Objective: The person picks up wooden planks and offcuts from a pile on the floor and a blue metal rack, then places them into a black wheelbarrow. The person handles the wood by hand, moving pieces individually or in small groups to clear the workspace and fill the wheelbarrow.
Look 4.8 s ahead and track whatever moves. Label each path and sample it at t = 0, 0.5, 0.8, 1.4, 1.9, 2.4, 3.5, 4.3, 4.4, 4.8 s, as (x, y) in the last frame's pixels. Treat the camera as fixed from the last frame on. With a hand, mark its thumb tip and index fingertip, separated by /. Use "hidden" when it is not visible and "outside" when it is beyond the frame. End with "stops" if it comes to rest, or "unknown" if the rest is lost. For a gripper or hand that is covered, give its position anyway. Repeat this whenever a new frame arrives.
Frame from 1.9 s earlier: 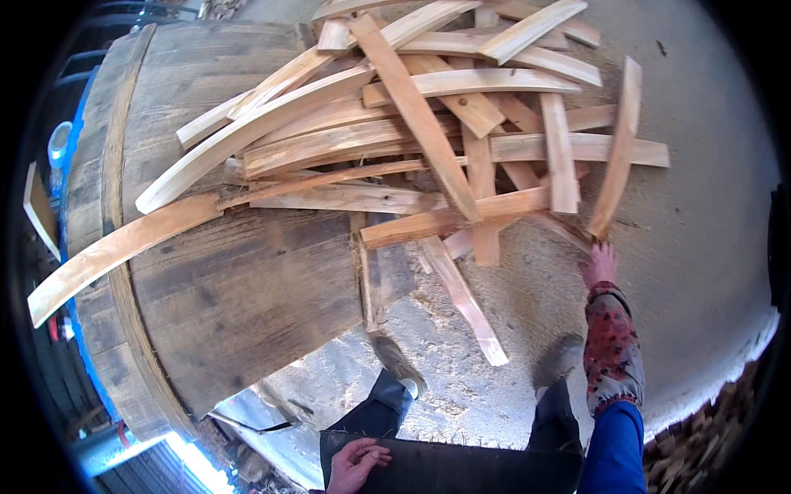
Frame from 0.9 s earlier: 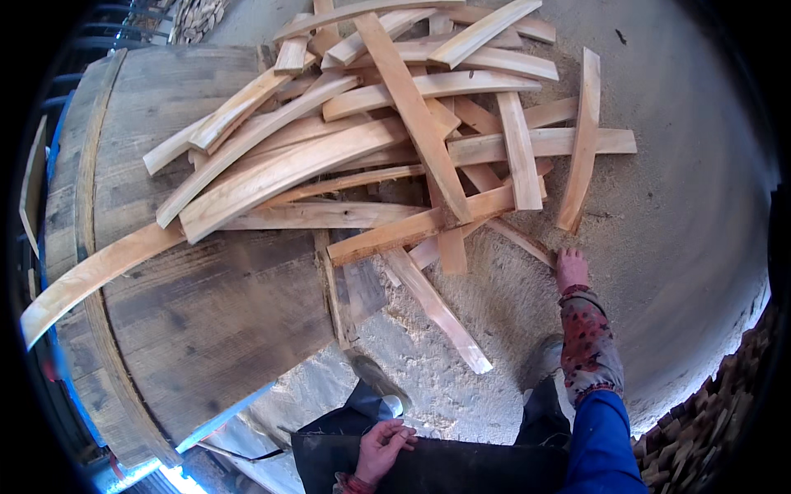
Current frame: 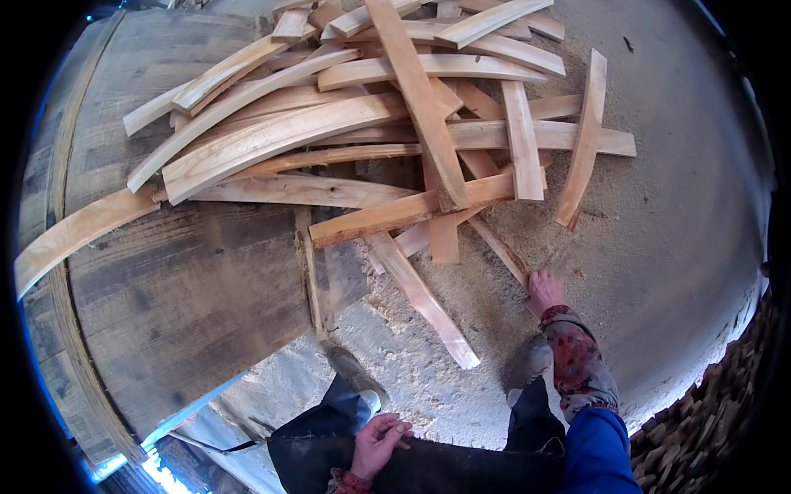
long bark-edged wooden stick: (501, 249) (517, 263) (584, 302) (472, 400) (187, 446) (145, 476) hidden hidden (55, 382) (57, 367)
left hand: (400, 428)/(399, 418) (401, 425)/(404, 417) (396, 438)/(400, 433) outside/(381, 490) outside outside (149, 489)/(157, 475) (149, 492)/(155, 475) (144, 489)/(150, 474) (157, 490)/(160, 476)
right hand: (535, 292)/(536, 279) (548, 312)/(556, 300) (631, 382)/(640, 368) (515, 478)/(525, 463) outside unknown

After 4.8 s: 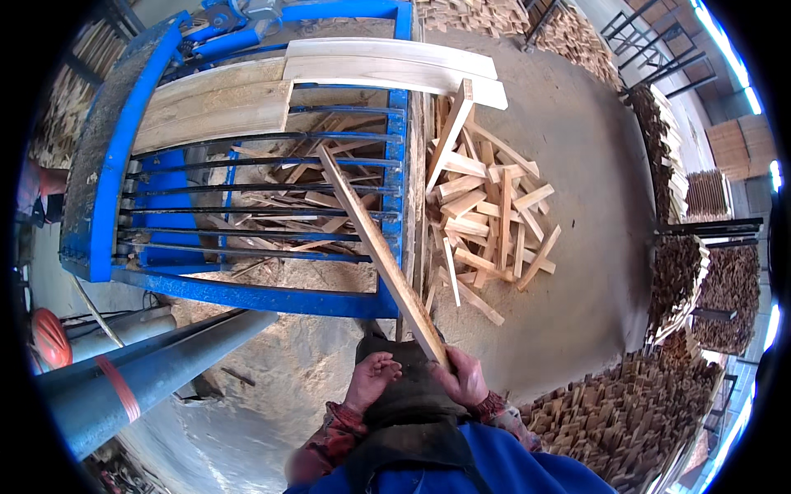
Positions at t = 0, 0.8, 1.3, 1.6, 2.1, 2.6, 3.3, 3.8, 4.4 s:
long bark-edged wooden stick: (381, 257) (497, 258) (433, 397) (448, 373) (518, 374) (450, 216) (510, 151) (451, 187) (548, 170)
left hand: (396, 367)/(393, 356) (390, 385)/(388, 379) (345, 380)/(344, 376) (340, 381)/(340, 378) (345, 375)/(345, 373) (332, 361)/(333, 358) (347, 343)/(348, 341) (354, 325)/(353, 324) (371, 332)/(369, 326)
right hand: (432, 368)/(438, 349) (499, 370)/(499, 366) (457, 438)/(466, 441) (460, 408)/(460, 419) (505, 404)/(499, 411) (450, 339)/(457, 331) (502, 215)/(500, 225) (462, 255)/(462, 270) (530, 238)/(523, 248)

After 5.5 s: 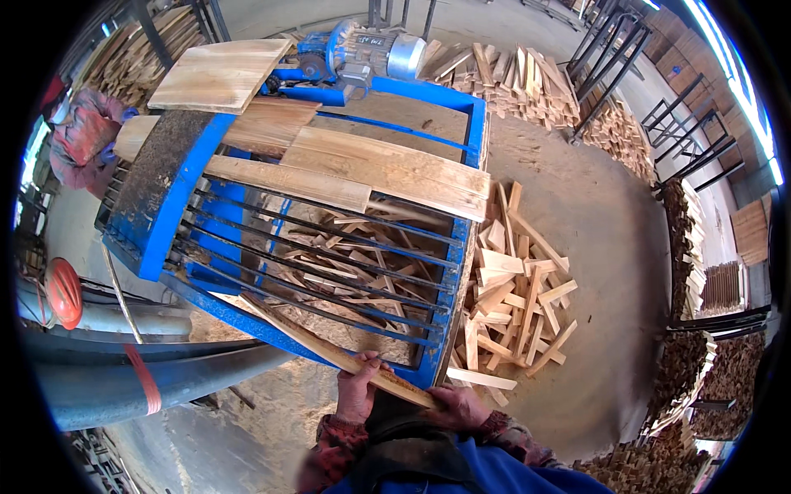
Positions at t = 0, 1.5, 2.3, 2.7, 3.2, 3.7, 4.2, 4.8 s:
long bark-edged wooden stick: (331, 353) (353, 359) (352, 360) (352, 360) (354, 361) (363, 365) (344, 357) (343, 360)
right hand: (426, 414)/(427, 393) (447, 331)/(448, 321) (452, 320)/(452, 311) (456, 321)/(456, 314) (446, 343)/(447, 329) (434, 371)/(437, 344) (423, 396)/(419, 362) (426, 389)/(423, 362)

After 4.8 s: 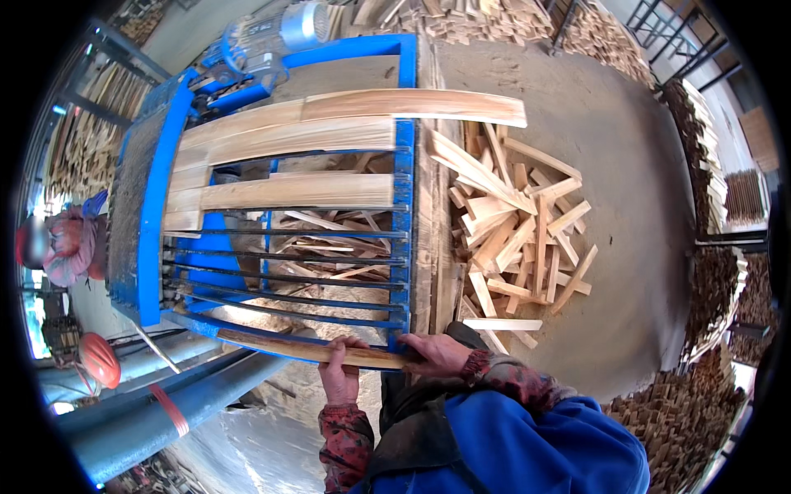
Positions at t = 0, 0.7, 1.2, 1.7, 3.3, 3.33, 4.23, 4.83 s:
long bark-edged wooden stick: (319, 352) (317, 349) (315, 350) (311, 393) (332, 327) (332, 326) (351, 333) (353, 328)
thin pale wood strip: hidden hidden hidden hidden (324, 264) (322, 273) (354, 329) (355, 324)
flat pointed wood offcut: hidden hidden hidden hidden (281, 272) (281, 272) (286, 261) (342, 277)
left hand: (341, 343)/(344, 339) (346, 342)/(349, 339) (351, 344)/(353, 336) (351, 394)/(350, 387) (344, 323)/(348, 321) (344, 322)/(348, 320) (363, 333)/(364, 332) (363, 324)/(365, 324)
right hand: (407, 368)/(402, 338) (414, 375)/(403, 337) (403, 352)/(393, 324) (402, 422)/(393, 402) (355, 288)/(357, 283) (360, 296)/(362, 292) (319, 279)/(316, 261) (390, 276)/(380, 261)

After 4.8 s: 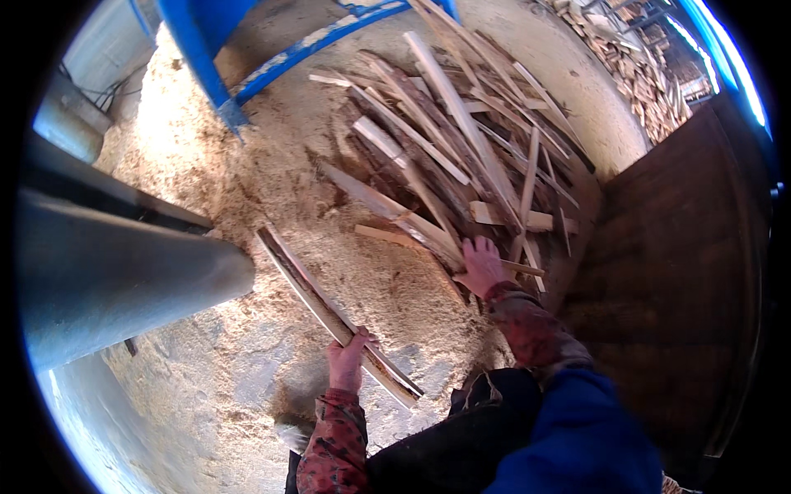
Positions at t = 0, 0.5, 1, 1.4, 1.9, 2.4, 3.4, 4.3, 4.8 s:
long bark-edged wooden stick: (334, 324) (356, 294) (360, 297) (364, 297) (361, 292) (367, 296) (366, 296) (375, 277) hidden
thin pale wood strip: (344, 317) (366, 288) (362, 287) hidden hidden hidden hidden hidden hidden
flat pointed wood offcut: (393, 212) (373, 251) (373, 251) hidden hidden hidden hidden hidden hidden
narrow wood slat: (528, 191) (528, 191) (551, 238) (384, 286) (384, 286) (384, 286) (384, 286) hidden hidden
thin dark bark strip: hidden (450, 150) (450, 150) (454, 154) (465, 184) (373, 260) (373, 260) hidden hidden
bundle of wood offcuts: hidden hidden hidden hidden hidden (430, 216) (428, 225) (418, 251) (412, 258)
left hand: (365, 330)/(365, 329) (392, 307)/(389, 310) (391, 312)/(389, 312) (390, 302)/(389, 314) (396, 306)/(395, 310) (383, 303)/(389, 309) (389, 300)/(389, 309) (403, 268)/(390, 268) (381, 274)/(383, 267)
right hand: (462, 275)/(468, 239) (478, 266)/(495, 243) (535, 266)/(535, 266) (492, 236)/(506, 216) (497, 252)/(505, 238) (490, 231)/(497, 205) (490, 190)/(499, 191) (462, 232)/(469, 245) (449, 250)/(445, 259)

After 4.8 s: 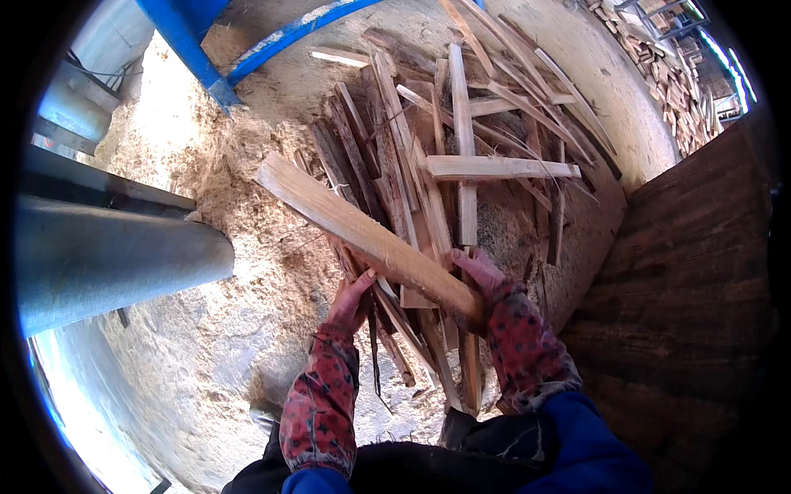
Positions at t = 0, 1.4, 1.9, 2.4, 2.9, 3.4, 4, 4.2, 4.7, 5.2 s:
bundle of wood offcuts: (410, 253) (389, 277) (374, 344) (393, 413) outside outside hidden hidden hidden hidden
left hand: (368, 269)/(376, 260) (353, 300)/(364, 295) (339, 397)/(350, 373) outside/(367, 484) outside outside unknown
right hand: (449, 250)/(446, 258) (426, 285)/(444, 285) (431, 360)/(443, 355) (490, 462)/(487, 417) outside outside unknown

